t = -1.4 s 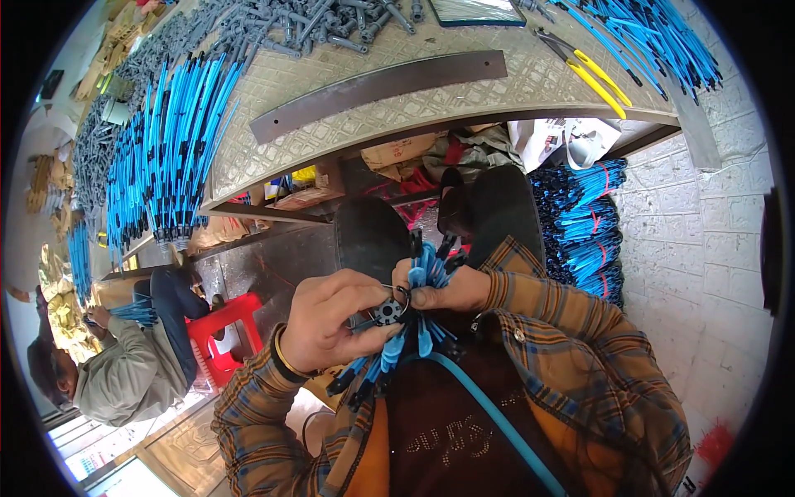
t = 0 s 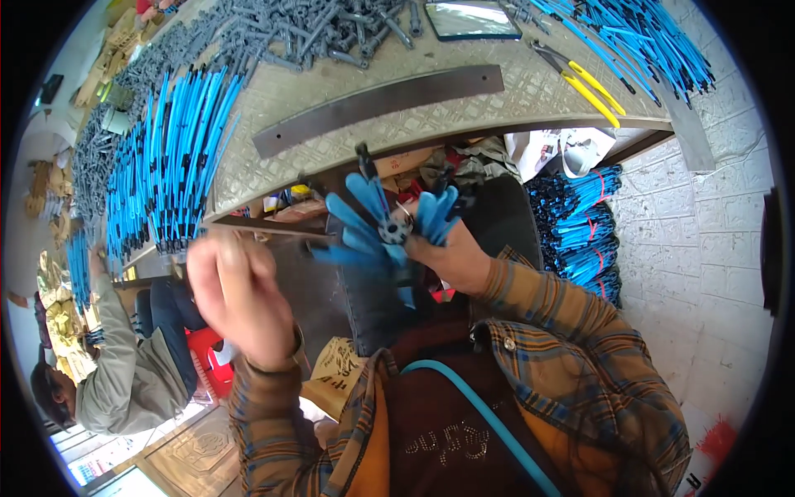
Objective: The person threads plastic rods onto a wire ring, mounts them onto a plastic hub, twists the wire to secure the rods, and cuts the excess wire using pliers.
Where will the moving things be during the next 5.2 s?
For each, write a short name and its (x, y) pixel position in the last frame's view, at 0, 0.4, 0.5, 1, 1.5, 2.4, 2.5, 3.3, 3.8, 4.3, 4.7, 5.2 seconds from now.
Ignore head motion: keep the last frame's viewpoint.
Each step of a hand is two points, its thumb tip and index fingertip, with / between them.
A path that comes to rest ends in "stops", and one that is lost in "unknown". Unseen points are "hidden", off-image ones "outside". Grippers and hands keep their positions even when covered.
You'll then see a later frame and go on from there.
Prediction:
blue rod assembly with gray hub and wire: (395, 231) (353, 245) (349, 248) (350, 267) (360, 274) (362, 259) (337, 254) (340, 247) (342, 245) (348, 252) (369, 231) (365, 247)
yellow-handled pliers: (576, 77) (576, 77) (576, 77) (576, 77) (576, 77) (576, 77) (576, 77) (420, 213) (430, 239) (435, 271) (450, 262) (439, 285)
left hand: (289, 256)/(260, 230) (359, 257)/(339, 229) (354, 257)/(337, 231) (365, 288)/(350, 250) (380, 276)/(367, 256) (380, 263)/(372, 250) (369, 262)/(361, 251) (381, 275)/(377, 228) (385, 282)/(377, 232) (383, 285)/(381, 242) (392, 267)/(394, 224) (391, 290)/(397, 243)
right hand: (395, 260)/(387, 242) (355, 268)/(355, 233) (361, 276)/(360, 240) (378, 284)/(374, 271) (384, 277)/(376, 264) (412, 238)/(416, 233) (512, 139)/(518, 122) (459, 215)/(447, 196) (463, 253)/(451, 240) (485, 283)/(443, 264) (502, 274)/(451, 272) (458, 297)/(429, 305)

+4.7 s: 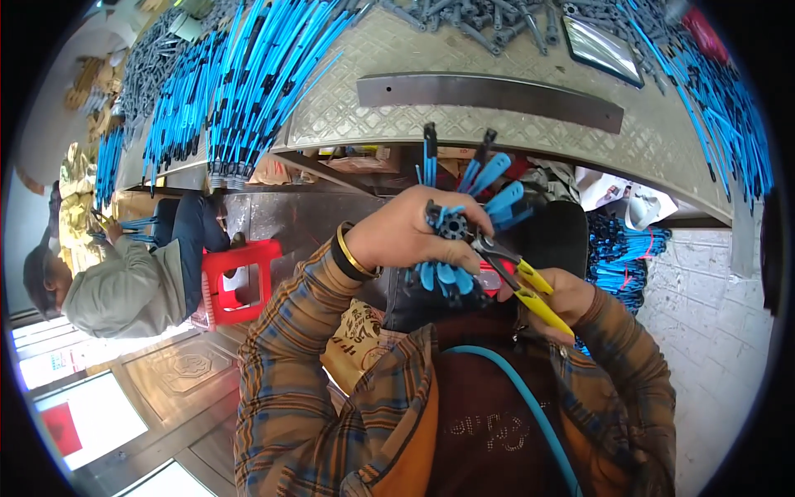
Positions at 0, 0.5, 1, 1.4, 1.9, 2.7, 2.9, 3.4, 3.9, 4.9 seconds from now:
blue rod assembly with gray hub and wire: (456, 224) (447, 238) (445, 241) (442, 245) (437, 252) (433, 218) (431, 199) (238, 28) (293, 69) hidden
yellow-handled pliers: (518, 277) (498, 293) (515, 282) (520, 281) (519, 289) (521, 239) (660, 165) (671, 128) (681, 141) (681, 141)
small bunch of blue rods: (677, 89) (677, 89) (677, 89) (677, 89) (677, 89) (677, 89) (677, 89) (677, 89) (677, 89) (642, 71)
left hand: (468, 266)/(481, 225) (460, 288)/(477, 243) (465, 292)/(481, 243) (463, 294)/(477, 248) (457, 301)/(473, 256) (462, 250)/(475, 207) (439, 218)/(445, 168) outside (305, 25)/outside outside/(615, 9)
right hand: (560, 305)/(513, 286) (511, 310)/(476, 307) (526, 294)/(507, 287) (532, 297)/(516, 302) (526, 306)/(514, 309) (538, 261)/(544, 238) (647, 193)/(654, 172) (674, 160)/(677, 149) (691, 139)/(696, 135) (681, 168)/(688, 131)

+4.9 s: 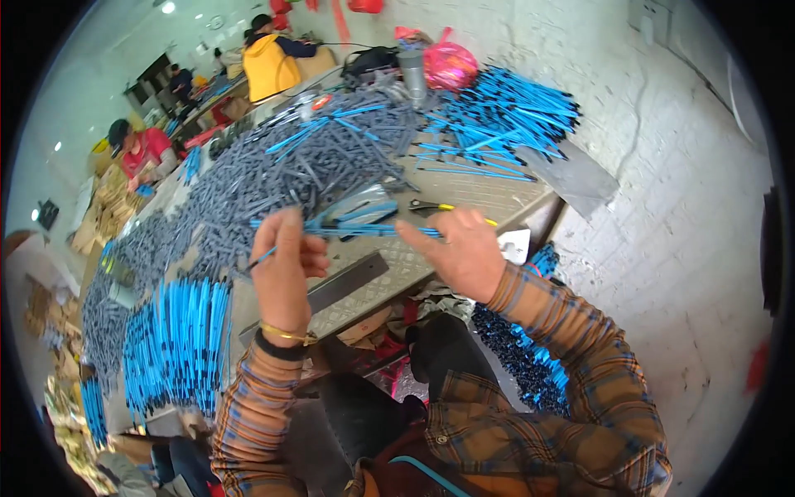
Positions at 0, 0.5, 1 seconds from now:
small bunch of blue rods: (354, 229) (362, 324) (328, 339)
small bunch of blue rods: (478, 166) (471, 163) (424, 206)
left hand: (286, 216)/(306, 219) (268, 307)/(317, 313) (312, 314)/(317, 294)
right hand: (433, 247)/(409, 226) (491, 177)/(497, 170) (477, 227)/(479, 234)

